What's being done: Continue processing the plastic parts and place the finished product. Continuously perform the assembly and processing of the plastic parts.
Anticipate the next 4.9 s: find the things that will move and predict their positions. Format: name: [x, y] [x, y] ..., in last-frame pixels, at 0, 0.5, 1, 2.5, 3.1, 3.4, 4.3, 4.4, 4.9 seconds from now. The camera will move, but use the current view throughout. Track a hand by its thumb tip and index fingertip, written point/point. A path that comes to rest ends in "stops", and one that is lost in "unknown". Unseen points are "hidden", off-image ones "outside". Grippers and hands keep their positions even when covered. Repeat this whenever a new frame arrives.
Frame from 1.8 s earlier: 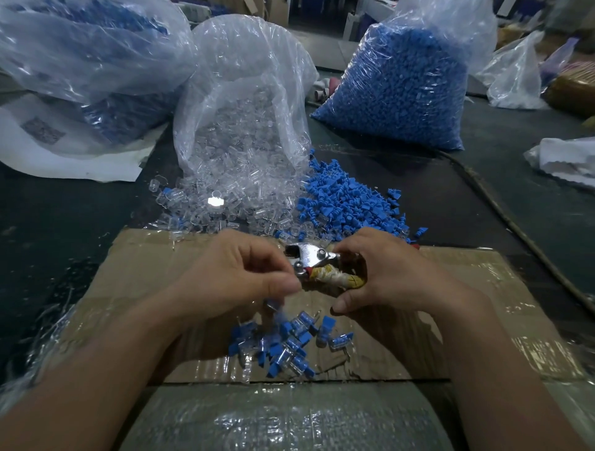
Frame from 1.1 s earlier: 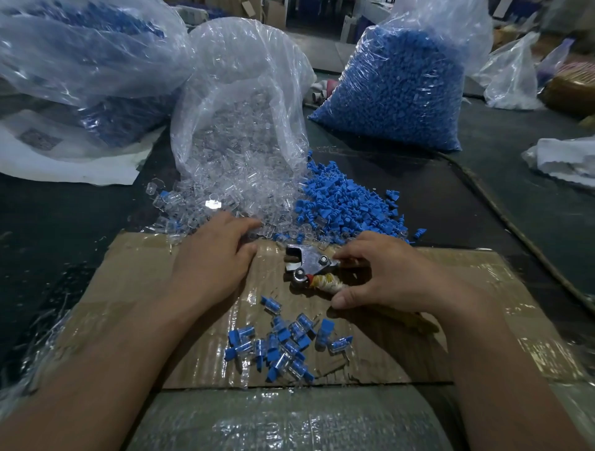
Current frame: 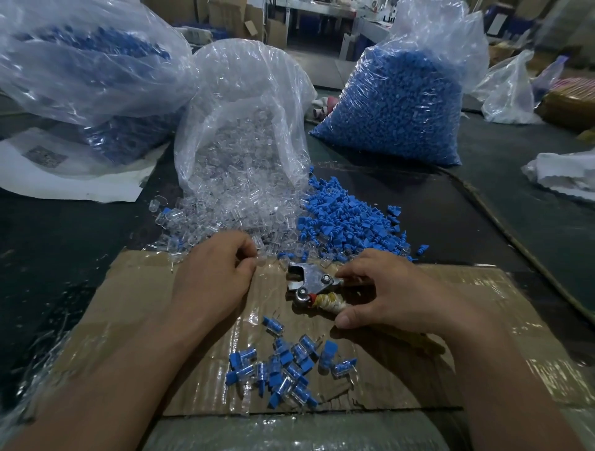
metal pliers with yellow-wrapped handle: [331, 301] [305, 297] stops
small clear plastic shell: [256, 253] [261, 249] hidden [264, 259] [279, 258] [283, 265] [286, 258] [284, 259] [288, 267]
small blue plastic insert: hidden hidden [368, 252] [349, 251] [297, 256] [290, 261] [290, 258] [290, 259] [295, 266]
left hand: [258, 253]/[258, 256] [257, 257]/[259, 254] [258, 273]/[259, 276] [271, 260]/[272, 236] [282, 267]/[282, 247] [287, 275]/[282, 267] [286, 271]/[292, 256] [289, 275]/[295, 260] [288, 278]/[296, 264]
right hand: [326, 318]/[324, 267] [364, 241]/[364, 247] [368, 253]/[366, 245] [344, 248]/[340, 247] [301, 260]/[302, 255] [290, 263]/[288, 262] [281, 265]/[285, 243] [282, 266]/[279, 238] [289, 274]/[287, 238]

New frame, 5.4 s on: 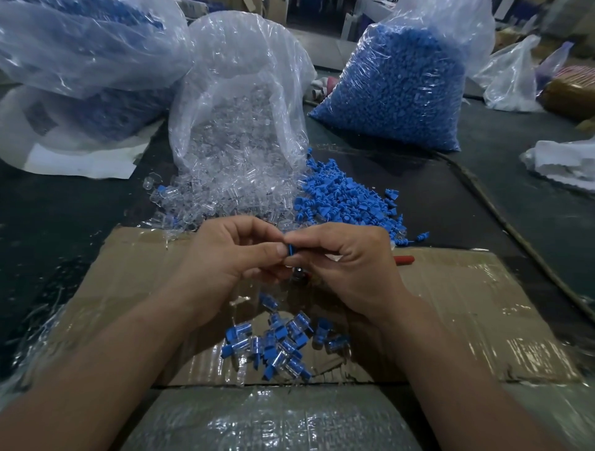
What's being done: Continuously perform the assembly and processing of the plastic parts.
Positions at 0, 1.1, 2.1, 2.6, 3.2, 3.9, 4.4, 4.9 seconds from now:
metal pliers with yellow-wrapped handle: [300, 274] [332, 266] [321, 239] [317, 243] [315, 242] [311, 244] [336, 265] [334, 282]
small clear plastic shell: [284, 248] [266, 236] [271, 228] [271, 227] [271, 225] [264, 221] [294, 247] [289, 333]
small blue plastic insert: [290, 249] [266, 228] [266, 222] [266, 221] [266, 219] [258, 217] [295, 255] [286, 341]
left hand: [288, 258]/[291, 244] [263, 240]/[264, 233] [262, 228]/[265, 225] [266, 227]/[265, 222] [266, 226]/[266, 220] [264, 223]/[259, 218] [281, 255]/[290, 248] [257, 235]/[264, 223]
right hand: [286, 254]/[284, 226] [342, 285]/[336, 265] [321, 262]/[318, 229] [314, 262]/[302, 228] [305, 261]/[300, 227] [305, 262]/[301, 243] [341, 287]/[326, 255] [333, 304]/[326, 247]

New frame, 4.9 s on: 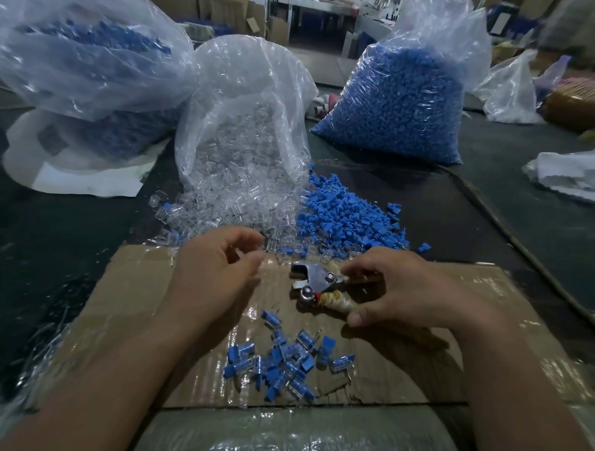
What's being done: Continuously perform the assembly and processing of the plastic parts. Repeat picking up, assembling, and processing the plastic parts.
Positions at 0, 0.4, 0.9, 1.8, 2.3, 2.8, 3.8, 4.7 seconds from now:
small clear plastic shell: hidden hidden [251, 245] [261, 243] [263, 241] [280, 252] [283, 258] [286, 266]
small blue plastic insert: hidden hidden hidden hidden [365, 239] [340, 230] [290, 256] [294, 266]
left hand: [261, 251]/[267, 240] [262, 247]/[264, 225] [256, 246]/[258, 228] [269, 245]/[258, 257] [268, 248]/[265, 252] [279, 261]/[276, 257] [287, 264]/[283, 256] [282, 272]/[292, 266]
right hand: [337, 321]/[329, 263] [332, 286]/[333, 262] [355, 251]/[358, 254] [360, 245]/[355, 219] [361, 236]/[360, 232] [333, 234]/[330, 228] [277, 263]/[290, 264] [292, 273]/[287, 244]

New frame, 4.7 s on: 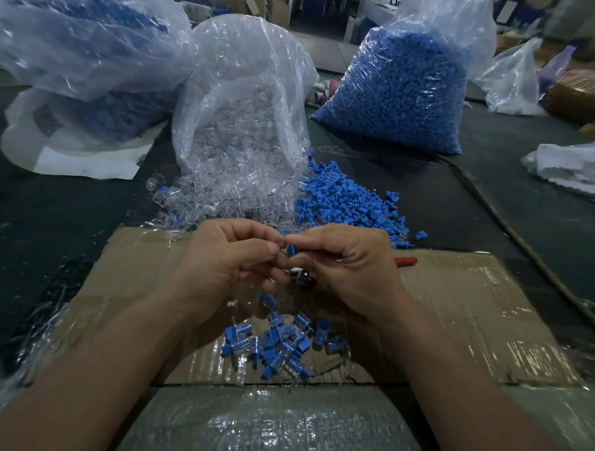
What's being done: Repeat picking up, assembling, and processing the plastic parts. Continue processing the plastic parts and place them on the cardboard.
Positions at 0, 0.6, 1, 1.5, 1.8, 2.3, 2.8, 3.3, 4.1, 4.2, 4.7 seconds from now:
metal pliers with yellow-wrapped handle: [303, 276] [303, 276] [333, 282] [336, 267] [337, 254] [321, 241] [315, 246] [313, 249] [322, 271] [325, 274] [325, 286]
small clear plastic shell: [284, 248] [283, 252] [274, 244] [271, 241] [269, 235] [270, 227] [269, 224] [267, 227] [285, 234] [298, 261] hidden
small blue plastic insert: [291, 249] [289, 252] [276, 236] [271, 231] [267, 226] [265, 221] [263, 220] [262, 224] [284, 244] [299, 272] [300, 320]
left hand: [280, 255]/[290, 249] [287, 260]/[290, 249] [272, 245]/[275, 235] [264, 241]/[266, 233] [262, 236]/[264, 228] [262, 229]/[263, 221] [264, 230]/[264, 223] [262, 229]/[264, 227] [273, 249]/[282, 242] [288, 276]/[298, 265] [275, 241]/[273, 237]
right hand: [289, 256]/[285, 228] [285, 260]/[282, 232] [341, 291]/[342, 250] [346, 288]/[340, 267] [353, 274]/[346, 257] [327, 266]/[322, 233] [312, 268]/[306, 242] [308, 267]/[304, 245] [328, 295]/[321, 264] [322, 301]/[319, 264] [327, 298]/[320, 248]

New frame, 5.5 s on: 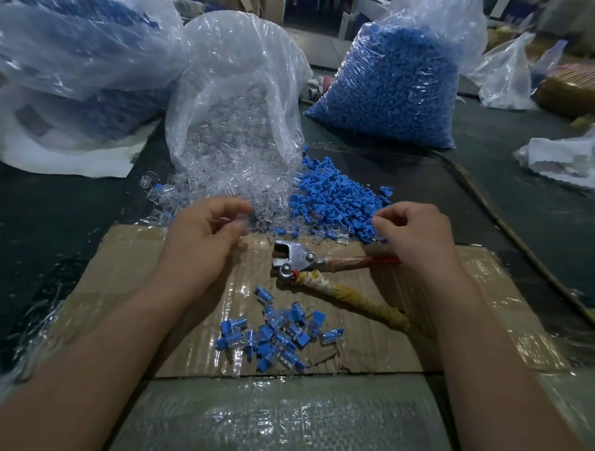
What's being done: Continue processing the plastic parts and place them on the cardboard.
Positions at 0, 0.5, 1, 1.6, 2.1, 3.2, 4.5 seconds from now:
small clear plastic shell: [244, 219] [252, 218] [258, 224] [279, 238] [280, 239] [284, 244] [263, 237]
small blue plastic insert: hidden hidden [355, 241] [286, 231] [285, 236] [291, 242] [263, 228]
left hand: [244, 221]/[257, 206] [258, 228]/[258, 210] [264, 239]/[268, 217] [286, 254]/[284, 226] [288, 259]/[290, 234] [283, 264]/[285, 241] [260, 237]/[263, 232]
right hand: [370, 214]/[370, 218] [356, 231]/[357, 229] [351, 241]/[351, 236] [286, 240]/[280, 227] [279, 244]/[279, 227] [289, 246]/[284, 225] [335, 318]/[330, 257]

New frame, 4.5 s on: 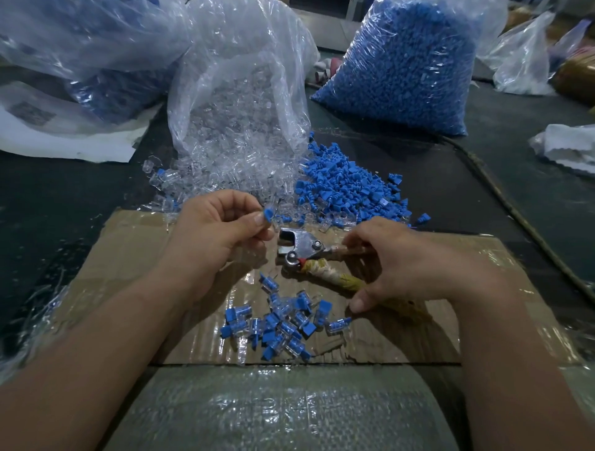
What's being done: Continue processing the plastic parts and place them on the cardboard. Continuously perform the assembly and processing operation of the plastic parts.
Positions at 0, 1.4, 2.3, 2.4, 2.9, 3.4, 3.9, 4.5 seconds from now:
metal pliers with yellow-wrapped handle: [324, 268] [320, 227] [319, 228] [326, 230] [325, 264] [328, 273] stops
small clear plastic shell: [268, 223] [269, 212] [267, 209] [263, 205] [293, 303] hidden hidden hidden
small blue plastic insert: [268, 214] [264, 206] [262, 204] [258, 198] [301, 299] hidden hidden hidden
small clear plastic shell: hidden hidden hidden hidden hidden hidden [255, 203] [275, 220]
left hand: [264, 224]/[268, 218] [263, 212]/[263, 208] [260, 208]/[261, 204] [255, 204]/[256, 198] [294, 292]/[307, 279] [247, 213]/[256, 181] [252, 200]/[257, 195] [271, 221]/[278, 212]
right hand: [341, 307]/[337, 245] [320, 246]/[323, 221] [314, 243]/[313, 217] [324, 245]/[321, 217] [327, 301]/[318, 241] [332, 249]/[335, 225] [377, 200]/[374, 201] [339, 214]/[337, 201]

